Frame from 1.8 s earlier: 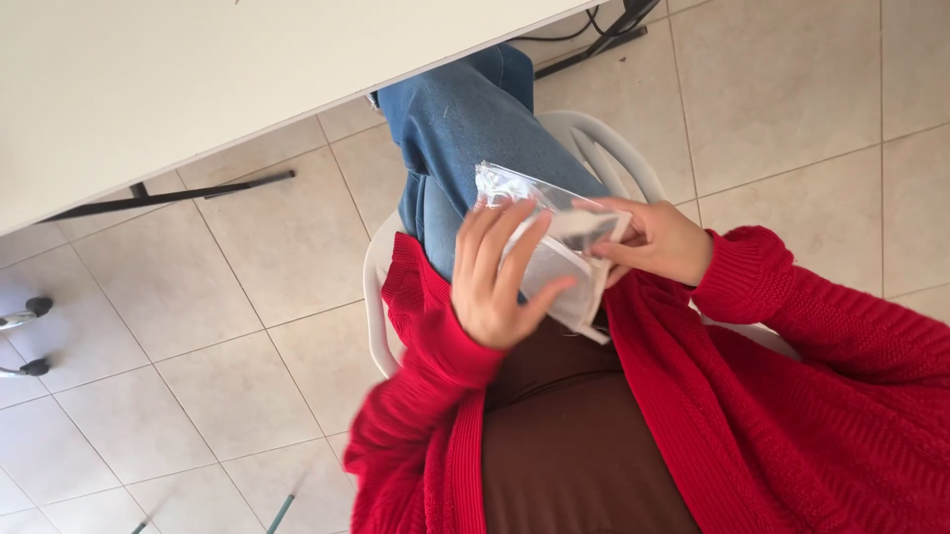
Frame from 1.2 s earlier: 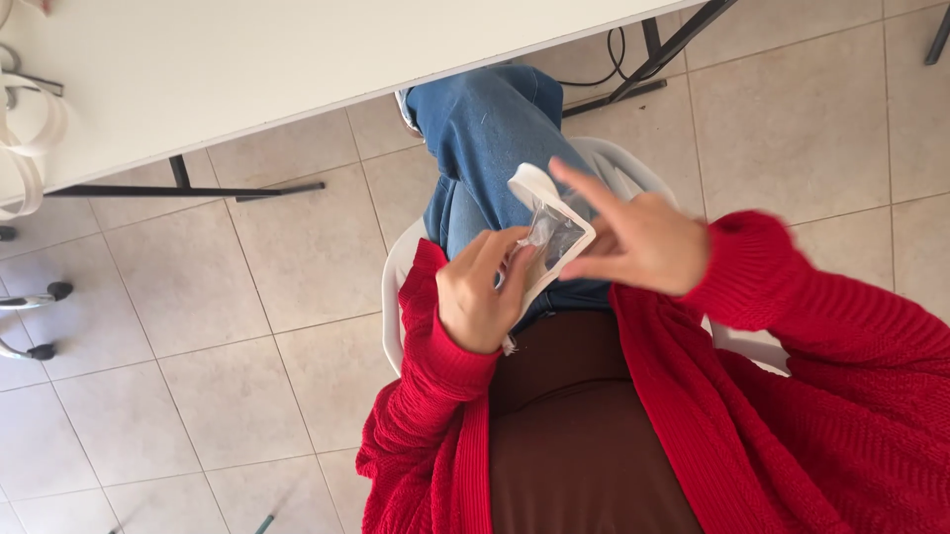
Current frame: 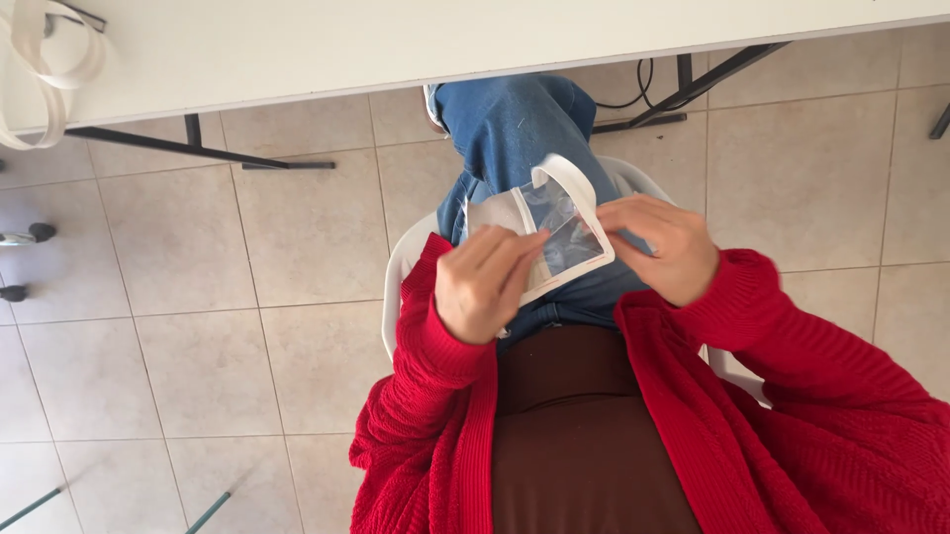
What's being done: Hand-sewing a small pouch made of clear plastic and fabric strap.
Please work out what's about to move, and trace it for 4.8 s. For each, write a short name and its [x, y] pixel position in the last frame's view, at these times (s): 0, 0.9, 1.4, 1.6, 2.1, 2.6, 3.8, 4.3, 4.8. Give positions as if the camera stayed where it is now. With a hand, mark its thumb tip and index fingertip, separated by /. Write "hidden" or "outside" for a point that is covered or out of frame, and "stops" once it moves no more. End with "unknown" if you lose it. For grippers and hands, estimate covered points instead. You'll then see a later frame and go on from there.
clear plastic and fabric pouch with strap: [543, 234] [565, 211] [566, 230] [562, 223] [586, 247] [582, 251] [518, 267] [574, 301] [555, 296]
left hand: [535, 244]/[548, 235] [506, 283]/[510, 271] [513, 257]/[504, 258] [505, 261]/[514, 246] [546, 242]/[543, 222] [582, 243]/[580, 217] [456, 254]/[513, 216] [536, 328]/[562, 239] [598, 325]/[621, 266]
right hand: [597, 227]/[595, 230] [648, 180]/[662, 198] [670, 175]/[684, 189] [648, 186]/[658, 196] [643, 211]/[657, 224] [681, 207]/[645, 204] [601, 268]/[598, 263] [639, 223]/[627, 203] [642, 237]/[636, 236]

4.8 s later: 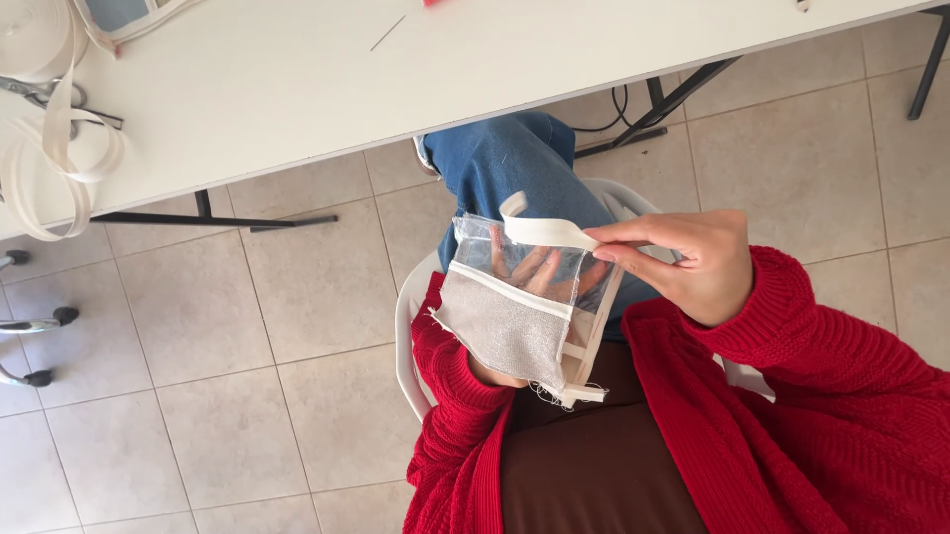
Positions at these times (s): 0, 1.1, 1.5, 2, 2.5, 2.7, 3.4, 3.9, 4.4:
clear plastic and fabric pouch with strap: [522, 304] [522, 282] [525, 287] [566, 293] [577, 302] [575, 303] [569, 299] [560, 311] [560, 311]
red thread spool: [433, 3] [433, 3] [433, 3] [433, 3] [433, 3] [433, 3] [433, 3] [441, 29] [472, 148]
left hand: [584, 332]/[597, 273] [569, 261]/[598, 240] [571, 269]/[602, 240] [556, 246]/[580, 225] [571, 251]/[582, 240] [571, 281]/[546, 229] [544, 238]/[544, 204] [478, 210]/[489, 200] [430, 157]/[402, 125]
right hand: [603, 243]/[596, 242] [610, 240]/[602, 233] [609, 224]/[605, 220] [599, 240]/[597, 237] [595, 245]/[592, 243] [591, 258]/[588, 253] [552, 246]/[554, 214] [477, 42]/[437, 7] [492, 142]/[467, 116]

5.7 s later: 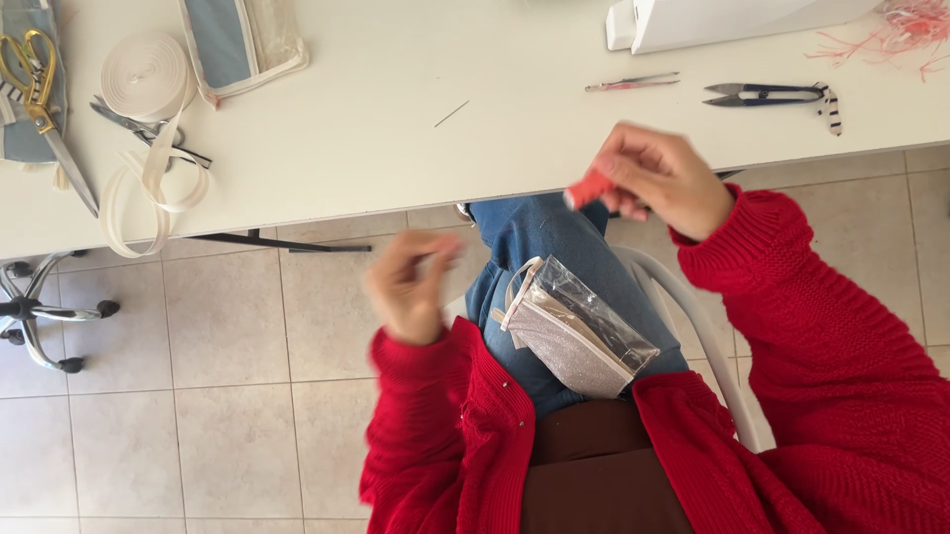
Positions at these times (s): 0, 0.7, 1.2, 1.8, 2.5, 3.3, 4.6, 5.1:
red thread spool: [591, 187] [589, 137] [540, 168] [555, 136] stops
black thread snips: [766, 93] [766, 93] [766, 93] [767, 101] [540, 158] [753, 141] stops
sewing needle: [451, 113] [451, 113] [451, 113] [451, 113] [451, 113] hidden [550, 273] [547, 334]
right hand: [603, 162]/[593, 184] [592, 126]/[596, 137] [540, 176]/[549, 156] [759, 113]/[760, 85] [548, 163]/[560, 161] [647, 161]/[643, 174] [560, 269]/[555, 276] [584, 334]/[583, 334]

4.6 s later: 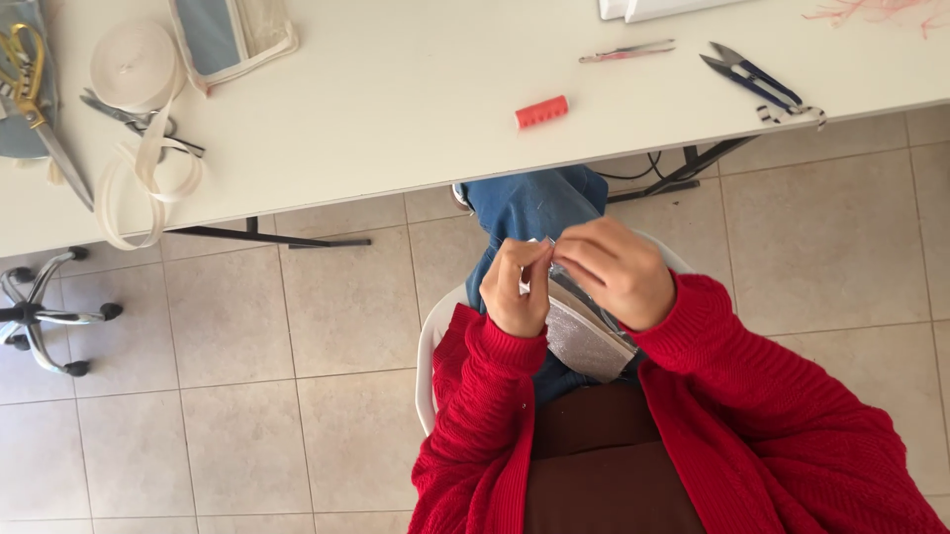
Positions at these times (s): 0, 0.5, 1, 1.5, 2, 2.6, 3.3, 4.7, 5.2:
sewing needle: [546, 248] [546, 311] [557, 339] [558, 336] [567, 340] [574, 340] [575, 322] hidden hidden
left hand: [548, 246]/[549, 247] [548, 312]/[545, 306] [560, 338]/[555, 329] [560, 335]/[556, 329] [566, 342]/[560, 335] [573, 345]/[566, 336] [572, 327]/[570, 324] [294, 279]/[294, 282] [459, 289]/[450, 300]
right hand: [557, 245]/[553, 252] [582, 310]/[581, 310] [569, 344]/[576, 338] [569, 344]/[578, 339] [575, 351]/[582, 345] [576, 349]/[584, 345] [581, 325]/[584, 330] unknown

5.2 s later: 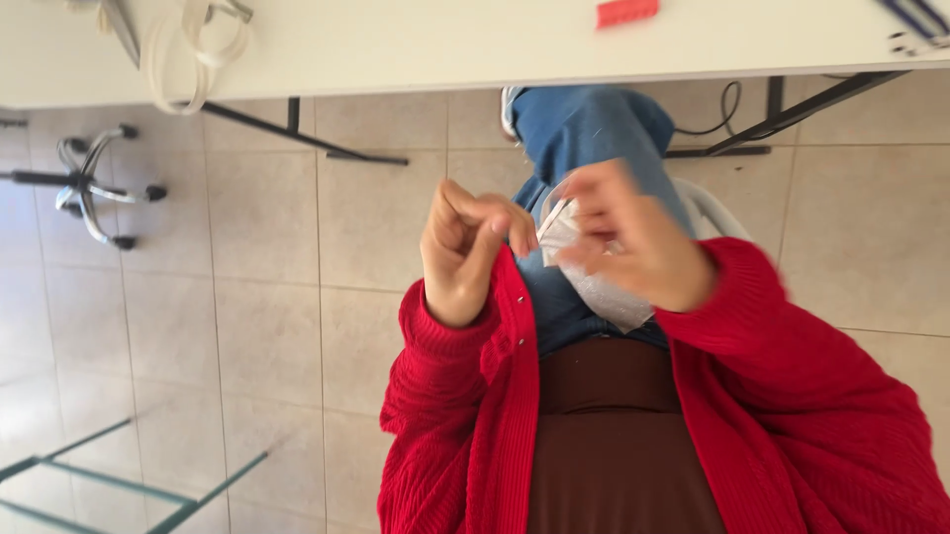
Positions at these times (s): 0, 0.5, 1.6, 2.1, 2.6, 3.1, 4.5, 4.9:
length of pink thread: hidden hidden hidden [599, 255] hidden hidden [906, 263] [796, 245]
left hand: [504, 213]/[492, 224] [504, 195]/[515, 186] [597, 247]/[588, 242] [603, 281]/[599, 270] [583, 226]/[588, 234] [591, 229]/[576, 246] [553, 226]/[552, 216] [560, 229]/[566, 215]
right hand: [558, 253]/[563, 194] [583, 225]/[587, 257] [598, 227]/[616, 257] [610, 208]/[625, 244] [595, 249]/[591, 271] [636, 212]/[642, 252] [937, 281]/[920, 276] [597, 242]/[605, 230]

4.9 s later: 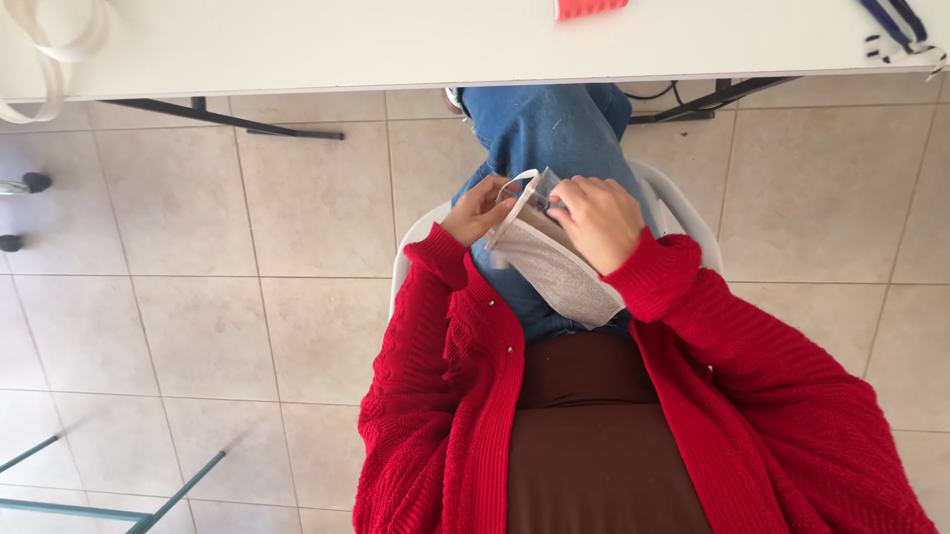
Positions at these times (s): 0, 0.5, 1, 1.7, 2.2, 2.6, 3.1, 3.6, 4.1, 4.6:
clear plastic and fabric pouch with strap: [552, 255] [612, 319] [622, 288] [613, 284] [601, 287] [600, 292] [596, 293] [592, 304] [596, 293] [601, 282]
length of pink thread: [754, 219] [665, 204] [602, 193] [611, 191] [619, 187] [615, 191] [620, 194] [611, 195] [613, 197] [620, 193]
left hand: [514, 201]/[519, 185] [564, 253]/[579, 198] [547, 219]/[527, 180] [587, 263]/[580, 259] [593, 257]/[597, 258] [577, 237]/[614, 226] [588, 231]/[593, 226] [597, 224]/[604, 221] [600, 249]/[604, 244] [589, 237]/[595, 218]
right hand: [553, 213]/[560, 201] [596, 250]/[592, 258] [621, 226]/[610, 226] [649, 216]/[633, 208] [612, 240]/[612, 239] [614, 232]/[614, 229] [613, 230]/[612, 232] [621, 230]/[618, 231] [614, 231]/[611, 228] [603, 233]/[604, 225]

